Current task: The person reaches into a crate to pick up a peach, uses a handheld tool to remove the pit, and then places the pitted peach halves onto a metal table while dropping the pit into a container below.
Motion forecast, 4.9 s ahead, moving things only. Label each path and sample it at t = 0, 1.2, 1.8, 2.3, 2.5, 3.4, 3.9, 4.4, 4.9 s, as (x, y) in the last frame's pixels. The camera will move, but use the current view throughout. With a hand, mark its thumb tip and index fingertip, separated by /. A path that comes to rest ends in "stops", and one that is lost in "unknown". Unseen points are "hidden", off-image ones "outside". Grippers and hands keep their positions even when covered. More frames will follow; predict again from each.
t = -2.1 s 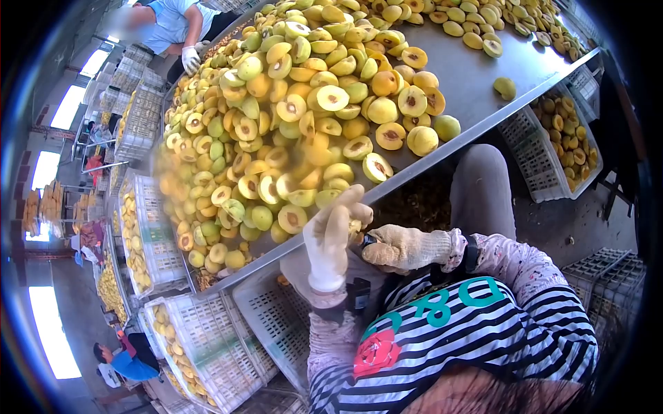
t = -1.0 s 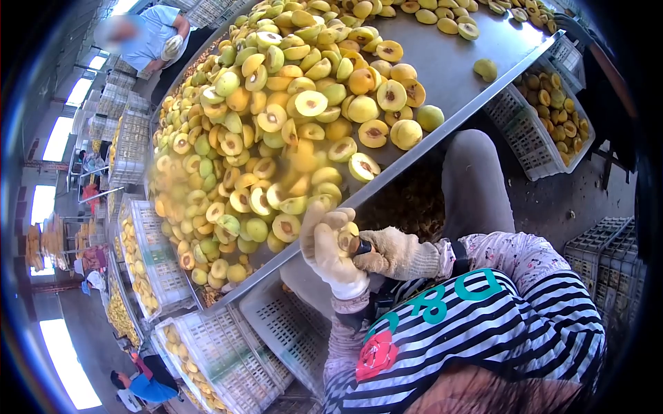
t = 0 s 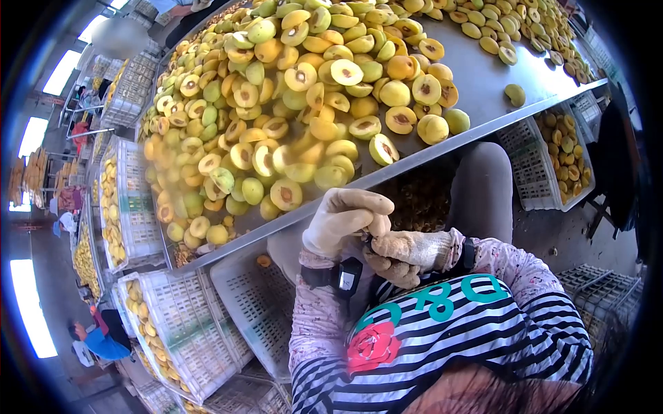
black-handled pitting tool: (367, 238) (379, 233) (394, 208) (403, 175) (392, 173) (375, 207) (389, 217) (367, 225) (374, 227)
yellow peach half: hidden (323, 213) (340, 212) (354, 210) (290, 254) (284, 289) (281, 307) stops
yellow peach half: (286, 195) (286, 195) (286, 195) (286, 195) (286, 195) (307, 198) (364, 209) (351, 211) (358, 214)
left hand: (367, 219)/(387, 205) (352, 239)/(343, 212) (383, 228)/(380, 211) (370, 214)/(375, 205) (288, 247)/(309, 248) (313, 195)/(301, 179) (340, 195)/(357, 187) (325, 186)/(348, 189) (336, 193)/(361, 193)
right hand: (373, 241)/(388, 267) (387, 232)/(402, 260) (392, 234)/(384, 214) (397, 188)/(395, 206) (398, 177)/(390, 208) (371, 231)/(373, 228) (388, 226)/(384, 229) (361, 240)/(362, 242) (367, 244)/(367, 246)

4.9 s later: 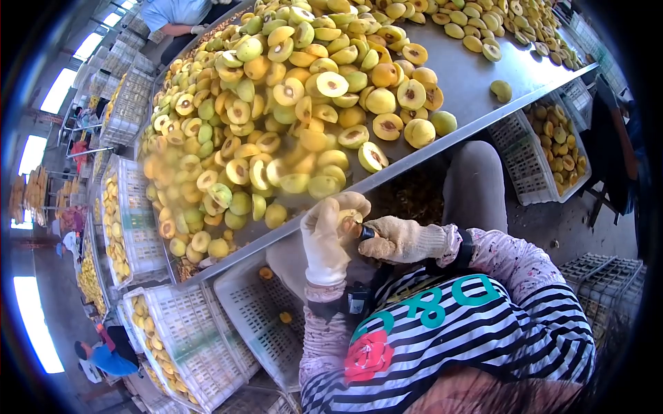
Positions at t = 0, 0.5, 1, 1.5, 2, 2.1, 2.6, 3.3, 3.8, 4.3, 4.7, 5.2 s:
black-handled pitting tool: (366, 232) (367, 238) (350, 248) (357, 231) (382, 225) (392, 227) (387, 219) (350, 263) (370, 201) (381, 215) (386, 205) (382, 207)
yellow peach half: (349, 220) (355, 222) (345, 227) (347, 223) (371, 209) (367, 208) (290, 285) (252, 289) (252, 289) hidden hidden hidden
yellow peach half: hidden hidden hidden hidden hidden hidden hidden hidden hidden hidden (300, 201) (357, 223)
left hand: (325, 201)/(349, 200) (349, 196)/(369, 193) (324, 197)/(354, 187) (319, 208)/(337, 194) (346, 190)/(370, 186) (347, 187)/(370, 185) (263, 272)/(284, 264) (331, 254)/(329, 238) (286, 272)/(300, 263) (260, 229)/(240, 223) (314, 212)/(296, 185) (328, 208)/(348, 195)
right hand: (360, 249)/(360, 251) (359, 252)/(362, 255) (351, 252)/(373, 271) (363, 223)/(375, 257) (391, 211)/(408, 244) (400, 206)/(415, 242) (400, 203)/(410, 246) (347, 282)/(353, 271) (361, 218)/(362, 218) (382, 227)/(376, 227) (384, 222)/(381, 226) (377, 225)/(373, 215)

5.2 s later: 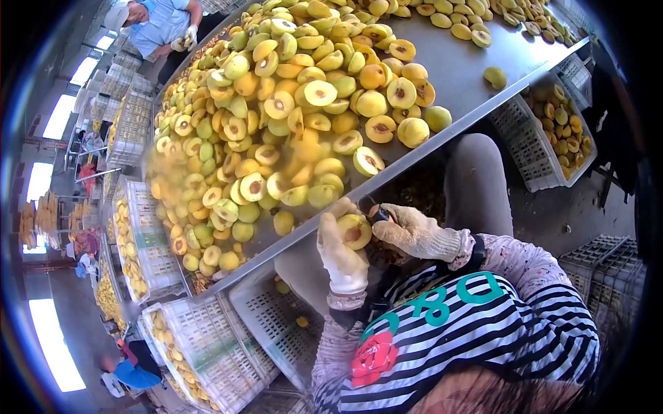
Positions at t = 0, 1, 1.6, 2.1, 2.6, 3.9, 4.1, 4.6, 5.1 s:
black-handled pitting tool: (377, 213) (360, 249) (365, 239) (359, 247) (356, 244) (375, 225) (377, 226) (344, 237) (343, 246)
yellow peach half: (353, 231) (331, 238) (350, 227) (348, 233) (340, 232) hidden hidden hidden hidden
yellow peach half: (284, 223) (284, 223) (284, 223) (284, 223) (284, 223) (268, 218) (265, 218) (329, 228) (328, 232)
left hand: (324, 218)/(343, 203) (302, 226)/(318, 206) (324, 208)/(339, 189) (340, 207)/(359, 202) (318, 208)/(337, 195) (295, 212)/(269, 200) (269, 215)/(260, 204) (290, 222)/(314, 204) (297, 217)/(315, 200)
right hand: (372, 231)/(370, 221) (361, 260)/(370, 266) (362, 251)/(362, 257) (360, 251)/(381, 272) (358, 253)/(379, 268) (380, 253)/(382, 246) (379, 247)/(382, 243) (341, 252)/(347, 256) (339, 259)/(351, 269)

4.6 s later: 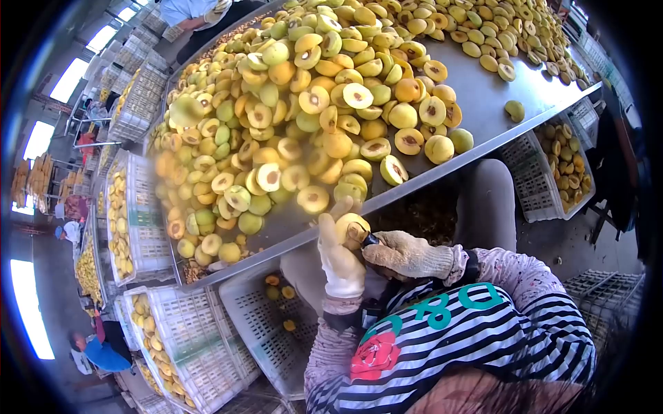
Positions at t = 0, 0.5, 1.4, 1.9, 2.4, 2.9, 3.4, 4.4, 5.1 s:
black-handled pitting tool: (369, 240) (365, 249) (384, 231) (390, 242) (362, 250) (370, 248) (392, 237) (386, 252) (385, 248)
yellow peach half: (313, 199) (313, 199) (313, 199) (327, 215) (347, 237) (360, 228) (377, 227) (372, 246) (371, 238)
left hand: (317, 217)/(342, 203) (328, 213)/(346, 198) (282, 252)/(271, 244) (332, 211)/(317, 196) (317, 228)/(334, 217) (345, 228)/(358, 210) (345, 219)/(369, 199) (362, 222)/(378, 218) (342, 210)/(373, 212)
right hand: (366, 254)/(367, 260) (361, 262)/(369, 274) (393, 241)/(406, 266) (392, 261)/(394, 270) (358, 265)/(357, 266) (367, 265)/(369, 277) (386, 249)/(388, 261) (381, 264)/(388, 276) (378, 263)/(376, 260)

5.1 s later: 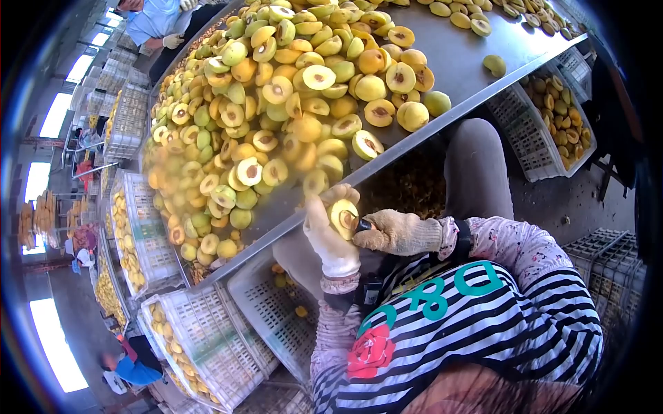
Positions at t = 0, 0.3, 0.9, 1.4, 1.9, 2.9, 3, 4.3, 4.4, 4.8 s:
yellow peach half: (344, 218) (349, 220) (345, 222) (348, 217) (346, 205) (355, 216) (352, 214) (352, 221) (357, 226) (363, 213)
left hand: (309, 194)/(342, 191) (333, 189)/(358, 198) (323, 199)/(350, 196) (333, 199)/(342, 174) (334, 190)/(332, 162) (337, 203)/(354, 203) (332, 203)/(349, 201) (336, 211)/(356, 212) (347, 216)/(362, 218) (354, 202)/(366, 207)
right hand: (354, 242)/(357, 239) (360, 244)/(359, 238) (352, 242)/(360, 249) (355, 247)/(366, 258) (353, 235)/(362, 248) (359, 244)/(364, 240) (356, 246)/(363, 247) (354, 246)/(377, 263) (359, 248)/(375, 266) (367, 232)/(390, 252)

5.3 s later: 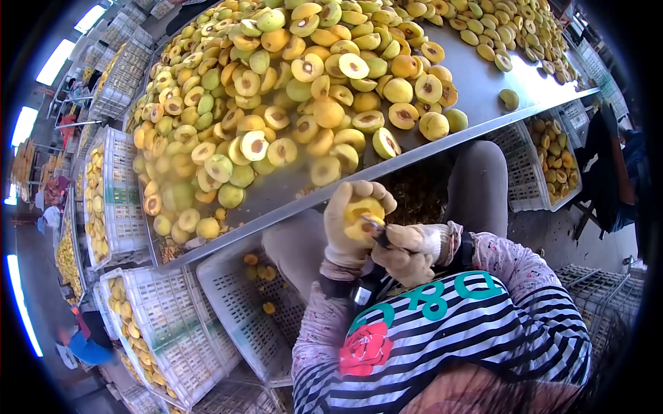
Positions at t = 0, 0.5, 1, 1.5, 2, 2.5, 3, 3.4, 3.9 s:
black-handled pitting tool: (380, 235) (377, 226) (409, 190) (409, 187) (414, 177) (378, 214) (380, 197) (397, 199) (392, 205)
yellow peach half: (363, 218) (261, 276) hidden hidden hidden hidden hidden hidden hidden
yellow peach half: (282, 152) (282, 152) (282, 152) (282, 152) (282, 152) (282, 152) (282, 152) (300, 164) (370, 192)
left hand: (349, 189)/(368, 194) (263, 266)/(257, 257) (391, 213)/(392, 208) (409, 200)/(409, 198) (404, 213)/(406, 214) (358, 228)/(362, 229) (250, 209)/(246, 190) (310, 160)/(300, 146) (342, 171)/(365, 160)
right hand: (395, 233)/(413, 264) (381, 219)/(394, 253) (393, 208)/(390, 221) (402, 205)/(391, 202) (397, 190)/(393, 200) (382, 234)/(399, 247) (377, 219)/(375, 201) (401, 217)/(396, 207) (390, 216)/(378, 219)

